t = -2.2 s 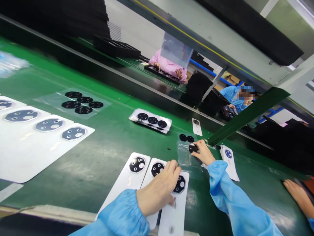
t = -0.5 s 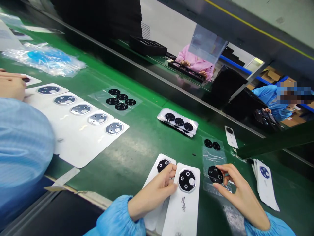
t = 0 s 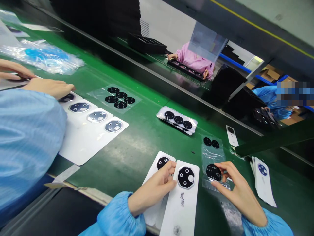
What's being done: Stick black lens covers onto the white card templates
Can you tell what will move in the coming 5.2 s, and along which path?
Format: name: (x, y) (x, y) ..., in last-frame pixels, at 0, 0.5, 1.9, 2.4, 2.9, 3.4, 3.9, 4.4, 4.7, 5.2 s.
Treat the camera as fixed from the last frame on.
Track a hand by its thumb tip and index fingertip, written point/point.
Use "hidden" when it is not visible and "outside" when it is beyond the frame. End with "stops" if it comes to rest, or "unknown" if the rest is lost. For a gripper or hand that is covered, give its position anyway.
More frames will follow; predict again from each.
round black lens cover: (214, 172) (213, 173) (213, 174) (197, 176) (189, 178) stops
right hand: (215, 180)/(214, 166) (214, 180)/(214, 167) (214, 180)/(214, 167) (199, 183)/(199, 169) (191, 186)/(190, 172) (191, 186)/(190, 171) (191, 185)/(189, 173) (191, 186)/(189, 174) (191, 186)/(189, 174) (191, 187)/(189, 177)

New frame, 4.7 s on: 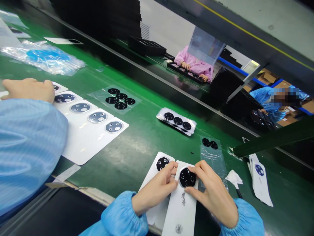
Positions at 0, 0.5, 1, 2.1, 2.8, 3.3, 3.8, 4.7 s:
white phone-back card: (182, 200) (180, 200) (175, 201) (174, 210) (177, 211) (181, 218) (189, 219) (218, 197)
round black lens cover: (187, 178) (187, 178) (186, 177) (186, 182) (189, 185) (194, 191) (200, 198) (202, 166)
left hand: (185, 184)/(183, 173) (184, 181)/(185, 173) (181, 173)/(182, 169) (183, 173)/(184, 169) (188, 175)/(187, 172) (197, 190)/(192, 176) (192, 193)/(191, 175) (177, 160)/(175, 156)
right hand: (190, 186)/(188, 173) (190, 186)/(188, 176) (187, 186)/(187, 177) (194, 182)/(190, 179) (199, 179)/(195, 176) (203, 178)/(197, 179) (198, 177)/(199, 187) unknown

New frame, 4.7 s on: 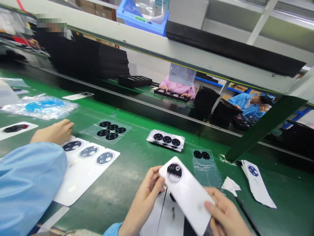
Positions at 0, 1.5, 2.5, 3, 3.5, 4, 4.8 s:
white phone-back card: (188, 195) (209, 146) stops
white phone-back card: (172, 215) (182, 201) (176, 224) (176, 226) (178, 228) (179, 227) (181, 229)
round black lens cover: (174, 172) (208, 140) stops
round black lens cover: (198, 155) (196, 154) (199, 155) (202, 156) (208, 187) (203, 202) (203, 201)
left hand: (164, 176)/(164, 174) (182, 220)/(185, 186) (173, 213)/(170, 182) (175, 209)/(173, 181) (179, 207)/(177, 183) (180, 207)/(178, 184) (181, 206)/(179, 186)

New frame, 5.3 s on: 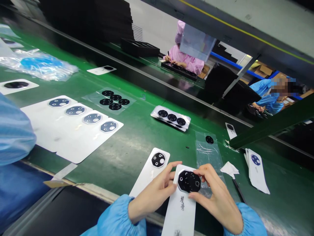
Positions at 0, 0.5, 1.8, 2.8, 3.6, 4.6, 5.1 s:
white phone-back card: (182, 203) (182, 203) (182, 204) (175, 204) (175, 202) (175, 206) (176, 207)
round black lens cover: (193, 182) (188, 182) (188, 182) (184, 180) (184, 179) (184, 181) (185, 181)
left hand: (183, 185)/(184, 164) (185, 187)/(185, 166) (184, 185)/(185, 165) (180, 173)/(182, 162) (179, 171)/(182, 161) (187, 191)/(182, 160) (186, 189)/(182, 159)
right hand: (193, 191)/(193, 176) (187, 191)/(189, 176) (189, 191)/(188, 180) (182, 188)/(185, 172) (198, 173)/(193, 170) (193, 177)/(191, 180) (192, 179)/(191, 181)

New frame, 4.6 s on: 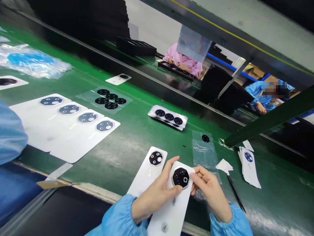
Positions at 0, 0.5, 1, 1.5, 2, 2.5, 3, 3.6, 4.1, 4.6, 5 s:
white phone-back card: (173, 202) (173, 202) (175, 202) (175, 202) (176, 201) (174, 203) (176, 191) (210, 117) stops
white phone-back card: (146, 176) (146, 176) (146, 176) (146, 176) (146, 176) (146, 176) (146, 176) (145, 181) (150, 177) (166, 187) (172, 188)
round black lens cover: (181, 178) (182, 178) (183, 179) (183, 179) (184, 180) (182, 184) (176, 169) (209, 112) stops
left hand: (184, 187)/(179, 158) (183, 185)/(179, 157) (180, 183)/(180, 164) (182, 179)/(182, 165) (184, 170)/(179, 175) (185, 167)/(176, 177) (176, 158)/(172, 168) (146, 165)/(157, 144) (151, 166)/(158, 153) (173, 179)/(170, 163) (177, 174)/(176, 165)
right hand: (189, 173)/(188, 176) (188, 176)/(188, 178) (190, 172)/(190, 179) (190, 172)/(192, 179) (190, 173)/(193, 181) (185, 173)/(188, 183) (183, 197)/(183, 191) (205, 120)/(205, 121) (206, 134)/(206, 132) (203, 134)/(203, 132) (205, 138)/(205, 135)

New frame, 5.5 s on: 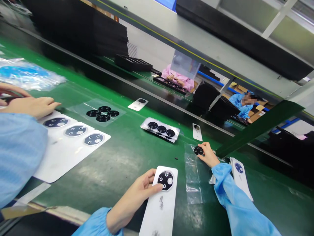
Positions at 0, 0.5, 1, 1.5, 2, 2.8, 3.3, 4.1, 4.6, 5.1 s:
white phone-back card: (160, 203) (159, 205) (160, 205) (159, 205) (158, 205) (171, 208) (191, 198) (190, 201) stops
clear plastic backing film: (197, 174) (197, 174) (197, 174) (197, 174) (197, 174) (194, 168) (196, 161) (195, 159) stops
left hand: (167, 185)/(167, 178) (168, 186)/(166, 178) (167, 186)/(166, 180) (167, 185)/(165, 180) (166, 185)/(166, 179) (183, 185)/(183, 184) (198, 180)/(198, 179) (199, 180)/(196, 184) stops

